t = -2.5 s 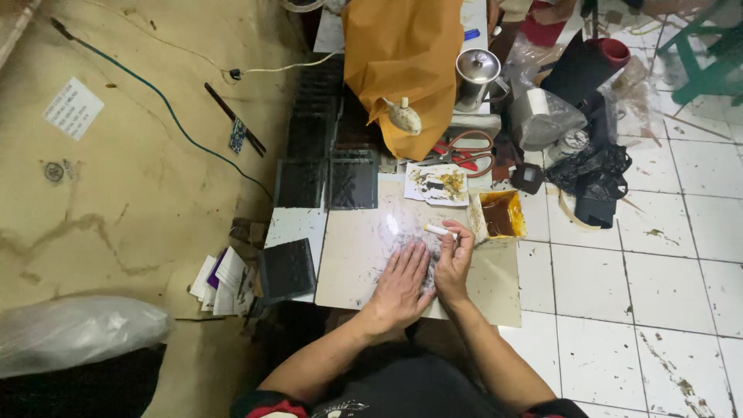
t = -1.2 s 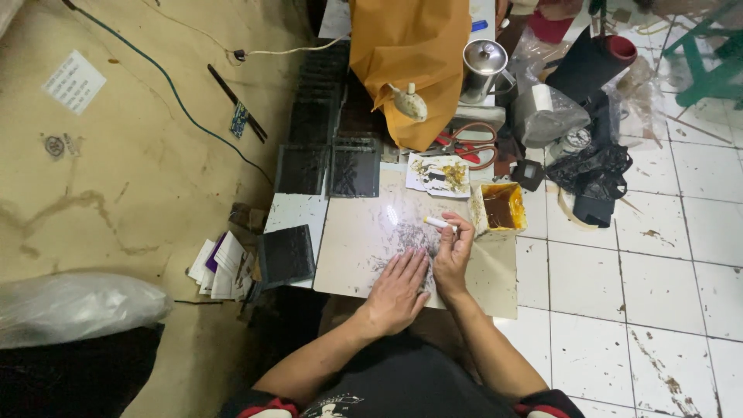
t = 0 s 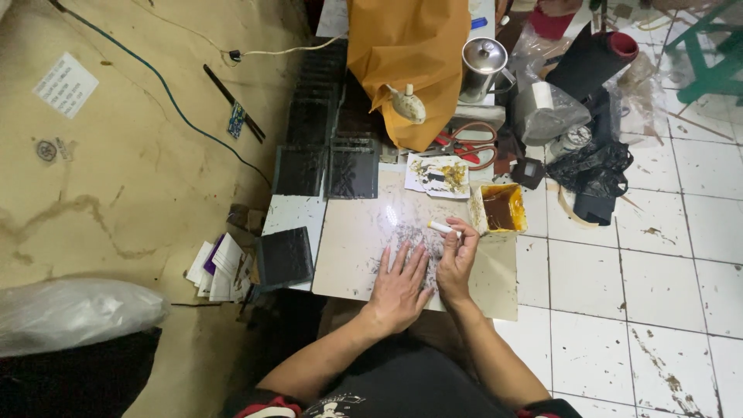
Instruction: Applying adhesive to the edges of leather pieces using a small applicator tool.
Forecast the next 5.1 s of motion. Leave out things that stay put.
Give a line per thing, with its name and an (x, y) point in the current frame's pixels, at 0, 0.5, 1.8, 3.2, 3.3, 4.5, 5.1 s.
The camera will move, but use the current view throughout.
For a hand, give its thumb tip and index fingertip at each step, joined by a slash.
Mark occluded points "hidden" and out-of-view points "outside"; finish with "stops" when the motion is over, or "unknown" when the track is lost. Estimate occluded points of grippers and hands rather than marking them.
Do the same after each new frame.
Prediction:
left hand: (436, 289)/(427, 255) (435, 276)/(426, 244) (436, 267)/(426, 237) (435, 275)/(418, 247) (434, 265)/(419, 237) (436, 270)/(420, 240) (438, 276)/(421, 245)

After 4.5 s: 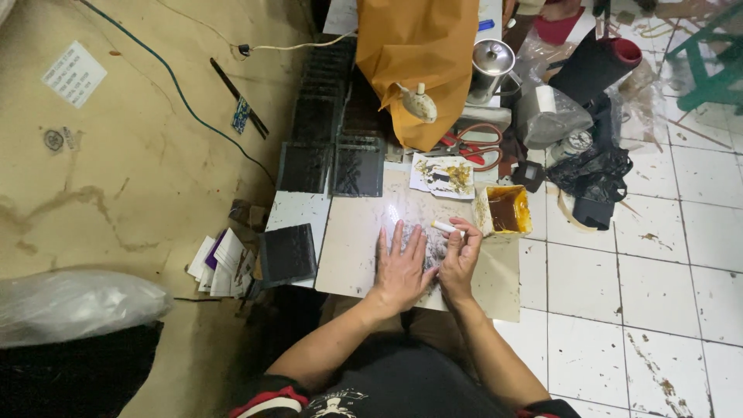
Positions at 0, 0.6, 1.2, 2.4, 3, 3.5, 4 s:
small white glue applicator stick: (447, 228) (449, 227) (448, 227) (448, 228) (446, 230) (445, 229) (420, 225)
left hand: (440, 267)/(424, 237) (442, 273)/(426, 242) (440, 259)/(426, 232) (438, 262)/(425, 237) (434, 272)/(422, 243) (431, 270)/(420, 241) (338, 249)/(329, 239)
right hand: (458, 230)/(458, 226) (460, 229)/(461, 225) (459, 230)/(459, 226) (457, 229)/(458, 225) (458, 233)/(459, 228) (457, 232)/(458, 228) (431, 225)/(432, 223)

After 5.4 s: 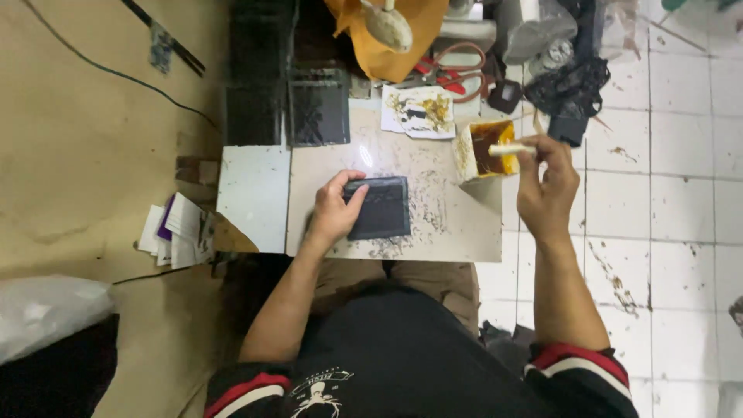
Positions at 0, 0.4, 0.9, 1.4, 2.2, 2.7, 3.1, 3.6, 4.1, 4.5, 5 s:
small white glue applicator stick: (511, 149) (493, 144) (488, 139) (508, 146) (410, 170) (405, 171) (407, 197) (405, 172) (409, 193) (405, 185) (411, 197)
left hand: (363, 189)/(364, 177) (368, 181)/(369, 173) (375, 182)/(371, 172) (393, 202)/(385, 184) (391, 209)/(384, 189) stops
right hand: (523, 147)/(527, 142) (494, 140)/(492, 136) (486, 135)/(483, 131) (513, 137)/(505, 138) (413, 164)/(409, 160) (406, 165)/(404, 163) (409, 195)/(405, 190) (408, 166)/(407, 162) (412, 189)/(408, 184) (407, 180)/(405, 175) (417, 198)/(410, 188)

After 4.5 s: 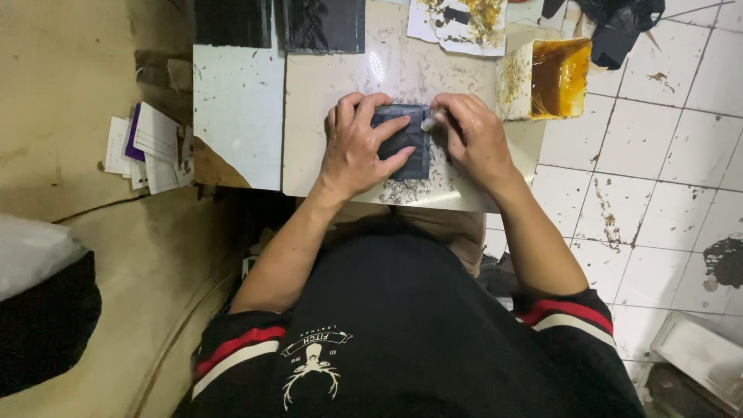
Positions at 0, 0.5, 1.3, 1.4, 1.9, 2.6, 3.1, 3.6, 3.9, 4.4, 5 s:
small white glue applicator stick: (432, 121) (437, 136) (434, 153) (434, 148) (435, 108) (435, 142) (435, 134) (439, 159) (585, 86) (544, 69) (469, 153)
right hand: (436, 114)/(434, 107) (444, 137)/(438, 125) (438, 158)/(428, 145) (449, 151)/(430, 137) (432, 109)/(432, 98) (446, 151)/(432, 132) (448, 141)/(435, 125) (449, 163)/(433, 151) (602, 84)/(596, 73) (549, 68)/(539, 62) (471, 152)/(469, 138)

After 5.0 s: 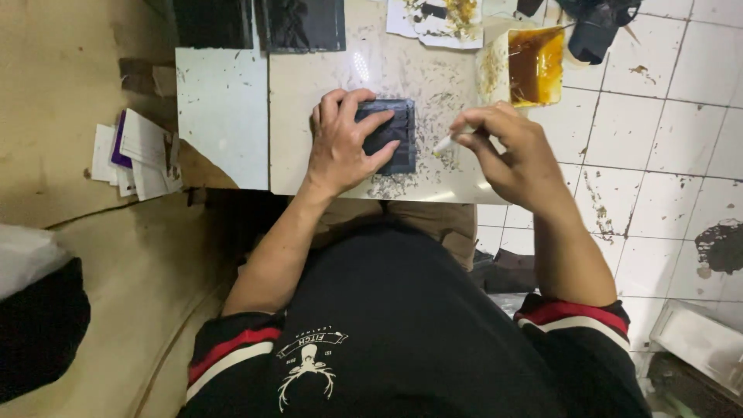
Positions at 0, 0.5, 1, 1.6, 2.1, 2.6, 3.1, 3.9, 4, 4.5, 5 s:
small white glue applicator stick: (450, 139) (420, 147) (414, 151) (416, 152) (414, 156) (412, 159) (409, 162) (415, 161) (415, 158) (424, 155) (416, 116)
right hand: (453, 139)/(450, 125) (425, 141)/(421, 137) (430, 160)/(415, 147) (429, 156)/(419, 146) (418, 166)/(409, 159) (418, 160)/(407, 155) (417, 163)/(409, 157) (417, 164)/(414, 156) (417, 159)/(413, 150) (432, 155)/(426, 150) (426, 126)/(416, 106)

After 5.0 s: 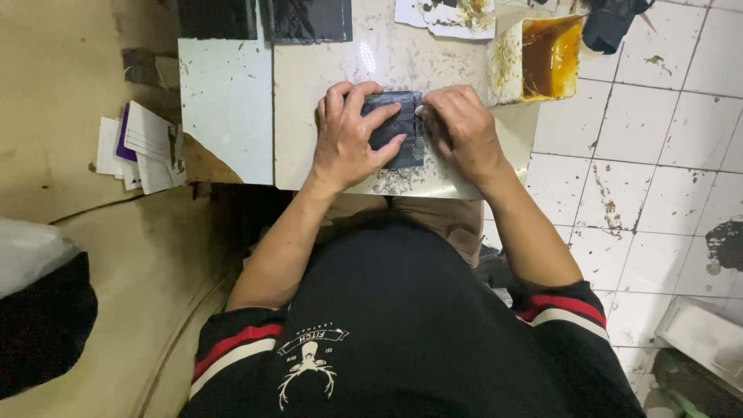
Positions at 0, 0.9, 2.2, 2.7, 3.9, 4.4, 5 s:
black square leather piece: (385, 130) (385, 131) (384, 132) outside outside stops
small white glue applicator stick: (424, 110) (426, 112) (449, 134) (413, 75) (405, 72) (422, 66) (381, 36)
left hand: (401, 139)/(398, 110) (400, 140)/(397, 111) (394, 136)/(388, 79) outside outside (417, 73)/(420, 68) (388, 43)/(385, 37)
right hand: (434, 121)/(424, 100) (446, 129)/(429, 107) (452, 136)/(450, 126) (428, 78)/(431, 68) (415, 73)/(421, 63) (426, 64)/(439, 52) (426, 41)/(420, 16)

